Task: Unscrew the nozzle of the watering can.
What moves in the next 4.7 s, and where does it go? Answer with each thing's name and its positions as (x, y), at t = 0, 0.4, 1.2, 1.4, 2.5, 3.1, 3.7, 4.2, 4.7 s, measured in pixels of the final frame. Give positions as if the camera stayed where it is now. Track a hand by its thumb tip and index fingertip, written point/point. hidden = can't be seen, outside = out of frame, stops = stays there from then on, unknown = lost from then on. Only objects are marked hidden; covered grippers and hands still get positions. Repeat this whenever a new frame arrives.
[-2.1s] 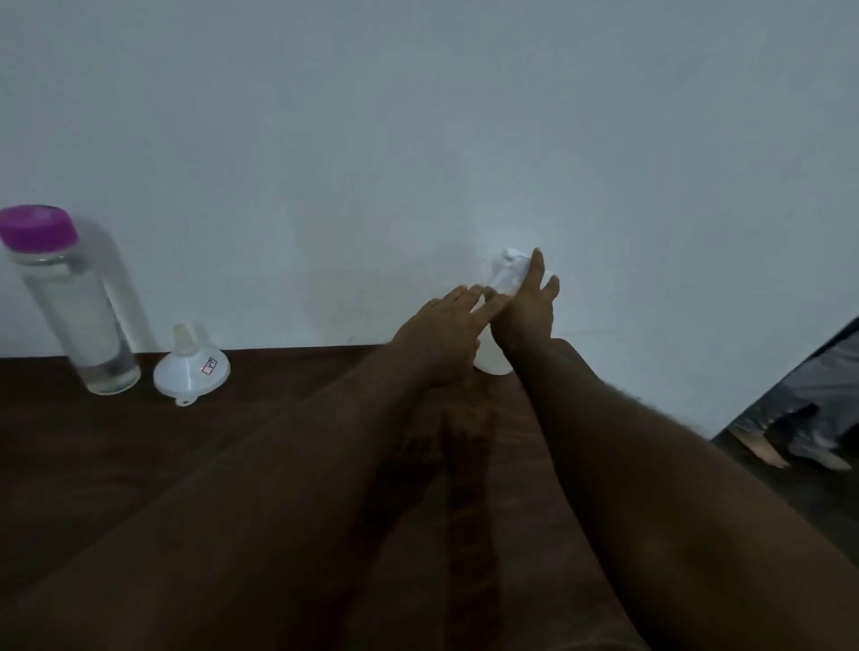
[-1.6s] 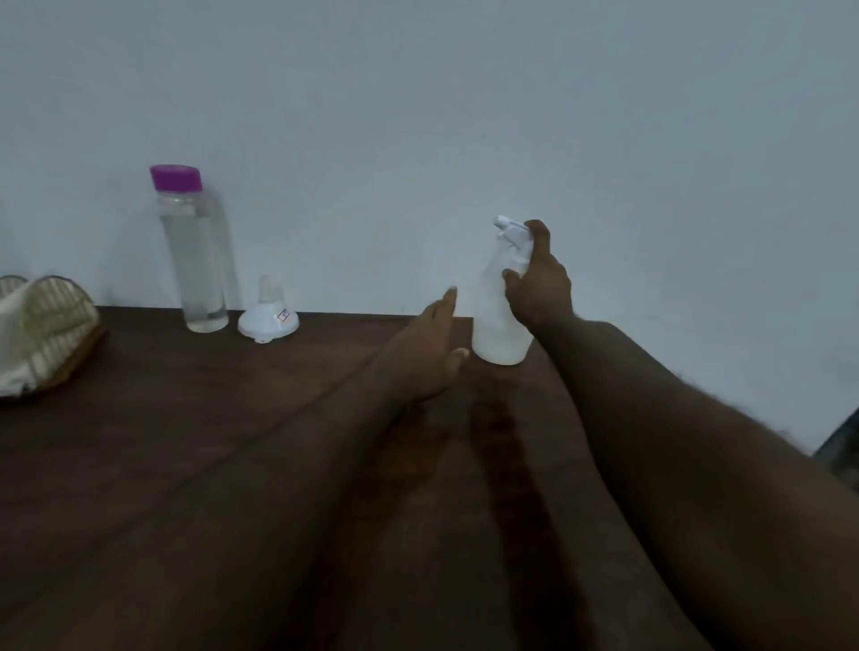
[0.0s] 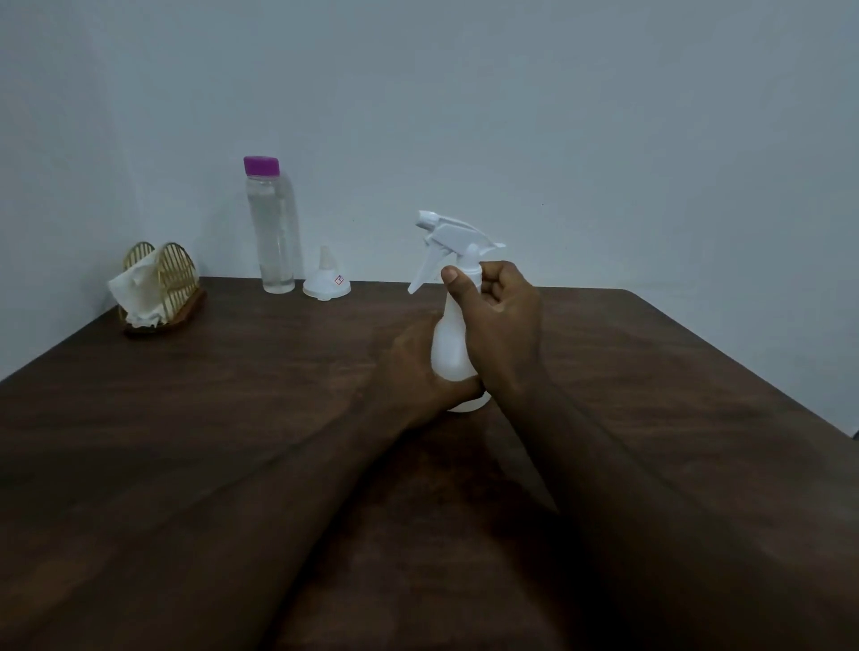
white translucent spray bottle: (456, 354) (458, 364) (453, 375) (449, 371) (442, 375) (444, 379) (442, 377) stops
left hand: (486, 375)/(452, 319) (486, 389)/(471, 321) (478, 336)/(393, 253) (468, 322)/(397, 252) (463, 323)/(397, 257) (470, 332)/(404, 254) (471, 331)/(398, 254) stops
right hand: (451, 268)/(463, 275) (460, 272)/(456, 278) (435, 279)/(457, 282) (440, 278)/(438, 298) (445, 281)/(441, 279) (434, 278)/(478, 247) (441, 277)/(462, 233) (434, 283)/(448, 269) (441, 277)/(445, 245)

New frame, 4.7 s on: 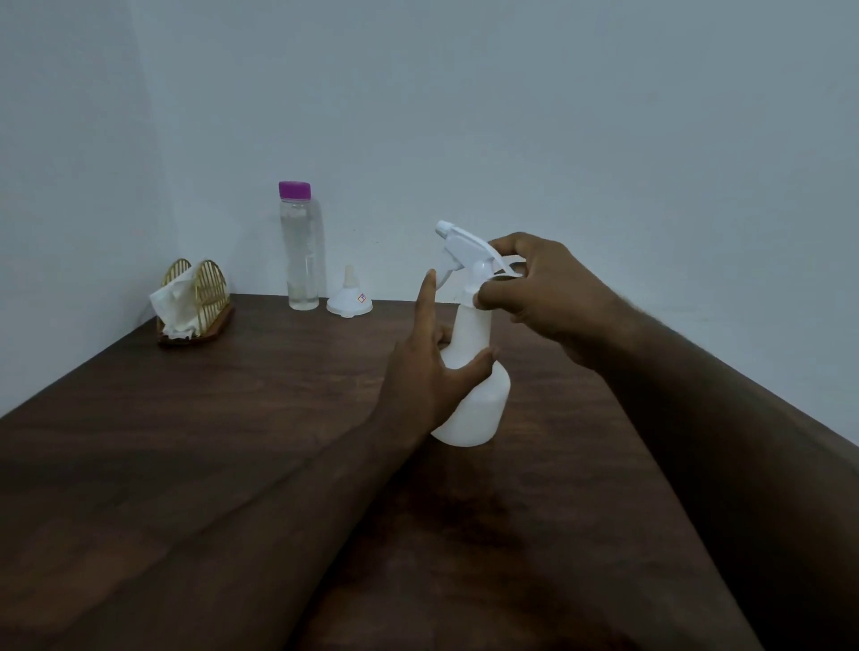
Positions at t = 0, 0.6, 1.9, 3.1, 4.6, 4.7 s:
white translucent spray bottle: (471, 384) (450, 372) (406, 331) (411, 333) (465, 375) (476, 374)
white trigger spray nozzle with tube: (475, 255) (591, 231) (614, 313) (611, 325) (627, 380) (619, 396)
left hand: (491, 349)/(426, 268) (469, 336)/(447, 333) (423, 342)/(417, 305) (429, 346)/(420, 307) (473, 337)/(443, 336) (477, 345)/(447, 334)
right hand: (471, 293)/(474, 263) (575, 236)/(597, 220) (599, 333)/(589, 324) (606, 334)/(594, 329) (625, 383)/(638, 380) (623, 406)/(633, 395)

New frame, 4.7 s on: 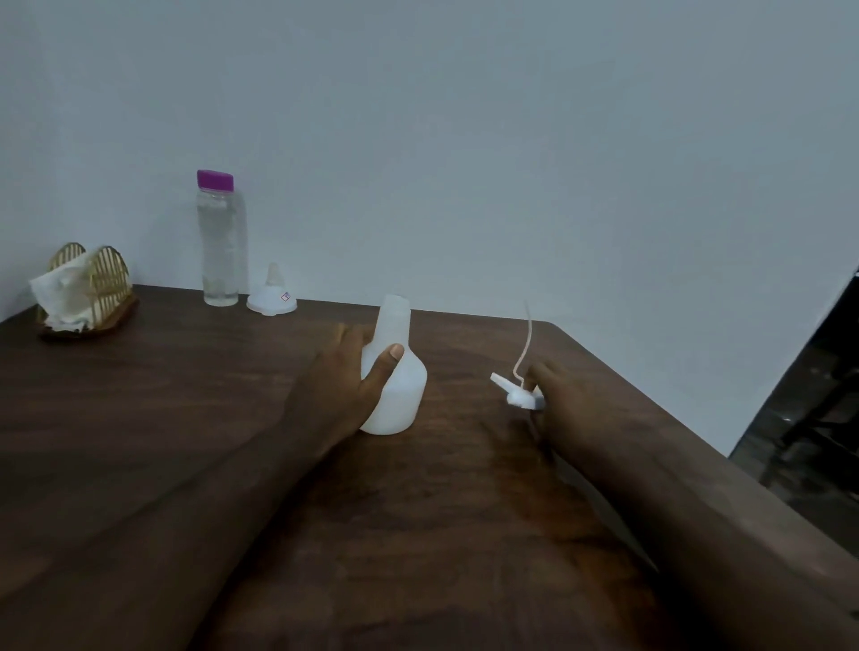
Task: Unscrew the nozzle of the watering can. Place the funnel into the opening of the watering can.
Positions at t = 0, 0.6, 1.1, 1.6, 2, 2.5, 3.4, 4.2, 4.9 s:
white trigger spray nozzle with tube: (522, 395) (549, 408) (552, 410) (550, 403) stops
white plastic funnel: (272, 297) (272, 297) (272, 297) (272, 297) (272, 297) (263, 293) (250, 347) (267, 299) (300, 322)
left hand: (395, 345)/(369, 335) (407, 360)/(381, 341) (384, 337)/(357, 312) (245, 326)/(216, 315) (218, 326)/(198, 294) (243, 323)/(228, 290) (194, 343)/(209, 315) (275, 333)/(315, 345) (253, 309)/(258, 345)
right hand: (523, 402)/(530, 393) (540, 423)/(556, 411) (533, 390)/(521, 364) (254, 407)/(253, 374) (220, 329)/(259, 317) (241, 305)/(289, 290) (234, 359)/(252, 348) (250, 320)/(265, 310) (276, 361)/(292, 253)

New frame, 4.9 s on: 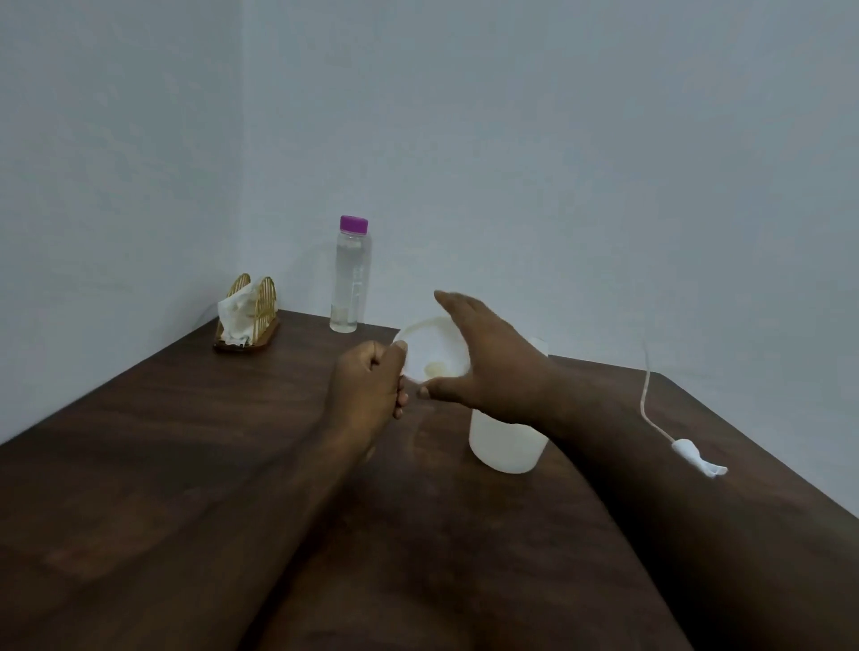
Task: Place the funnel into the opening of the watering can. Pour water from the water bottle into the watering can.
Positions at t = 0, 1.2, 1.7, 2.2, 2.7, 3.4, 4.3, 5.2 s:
white translucent spray bottle: (507, 432) (507, 432) (507, 432) (516, 404) stops
white plastic funnel: (435, 353) (560, 296) (541, 301) (537, 303) (532, 302) (528, 312) stops
clear water bottle: (349, 282) (349, 282) (349, 282) (349, 282) (349, 282) (349, 282) (350, 274) (365, 314)
purple bottle cap: (353, 224) (353, 224) (353, 224) (353, 224) (353, 224) (353, 224) (354, 223) (373, 243)
left hand: (397, 339)/(399, 371) (531, 458)/(527, 385) (537, 449)/(530, 383) (540, 424)/(535, 381) (539, 425)/(533, 382) (384, 348)/(356, 326) (323, 316)/(313, 314) (332, 359)/(336, 350)
right hand: (417, 388)/(435, 291) (556, 273)/(577, 306) (528, 300)/(553, 288) (522, 302)/(553, 306) (514, 306)/(542, 294) (403, 295)/(410, 328) (327, 308)/(365, 302) (334, 350)/(368, 340)

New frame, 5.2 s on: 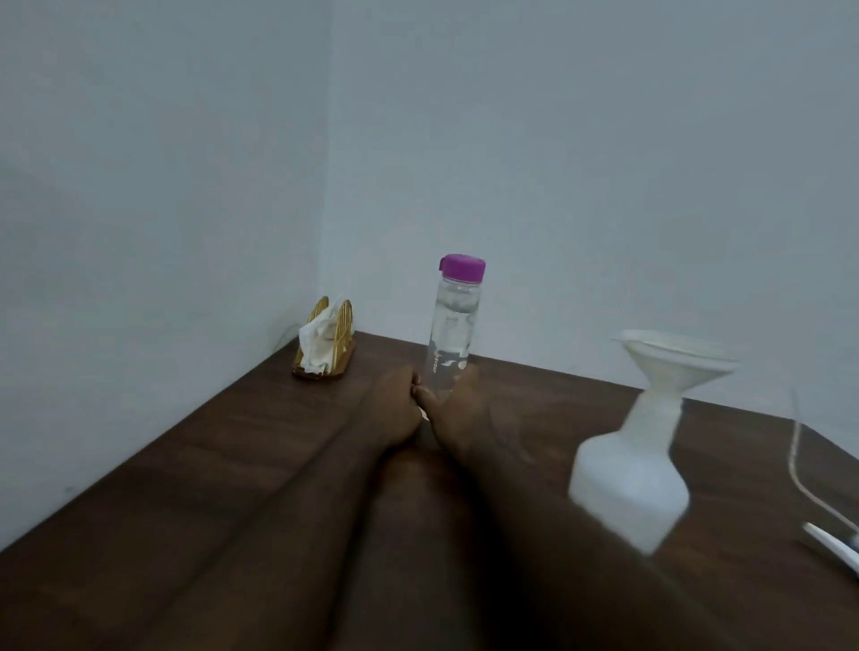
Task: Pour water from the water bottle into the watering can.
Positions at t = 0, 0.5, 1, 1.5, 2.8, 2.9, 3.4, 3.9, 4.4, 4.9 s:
clear water bottle: (450, 346) (507, 434) (521, 467) (523, 470) (512, 469) (514, 472) (520, 466) stops
purple bottle cap: (462, 268) (534, 316) (550, 333) (556, 337) (563, 333) (564, 333) (572, 341) (581, 344) (573, 338) (581, 339)
left hand: (413, 396)/(417, 385) (446, 436)/(459, 454) (452, 384)/(472, 406) (504, 333)/(484, 325) (597, 353)/(588, 323) (604, 349)/(587, 316) (540, 333)/(554, 304) (556, 308)/(539, 293) (505, 283)/(522, 291) (495, 262)/(519, 285)
right hand: (415, 386)/(450, 374) (458, 508)/(487, 451) (496, 409)/(541, 344) (494, 389)/(493, 375) (483, 400)/(498, 359) (493, 411)/(500, 368) (483, 404)/(508, 366) (478, 404)/(507, 362) stops

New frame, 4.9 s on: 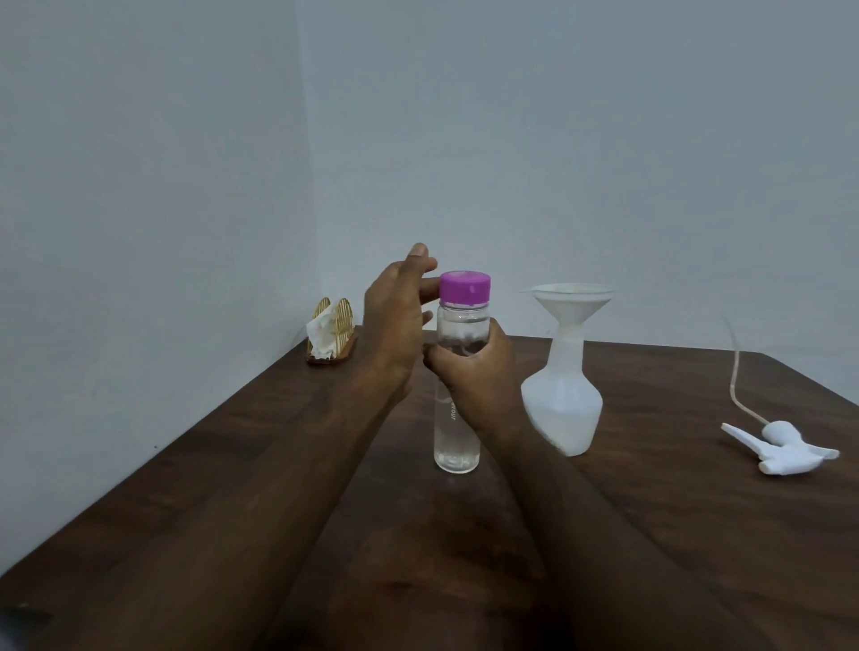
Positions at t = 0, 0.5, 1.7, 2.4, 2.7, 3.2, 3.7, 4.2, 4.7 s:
clear water bottle: (460, 388) (461, 387) (461, 382) (460, 378) (459, 379) (494, 385) (661, 342) (689, 350) (709, 340)
purple bottle cap: (464, 287) (466, 285) (403, 287) (410, 429) stops
left hand: (413, 247)/(436, 260) (411, 250)/(427, 263) (388, 263)/(414, 299) (414, 377)/(394, 423) (392, 365)/(391, 410) (430, 366)/(424, 397) (509, 275)/(520, 323) (532, 288)/(528, 306) (538, 286)/(539, 291)
right hand: (424, 346)/(449, 315) (428, 348)/(451, 322) (427, 350)/(448, 325) (418, 345)/(468, 336) (429, 365)/(466, 333) (467, 368)/(492, 349) (626, 332)/(655, 280) (649, 344)/(670, 280) (670, 345)/(674, 269)

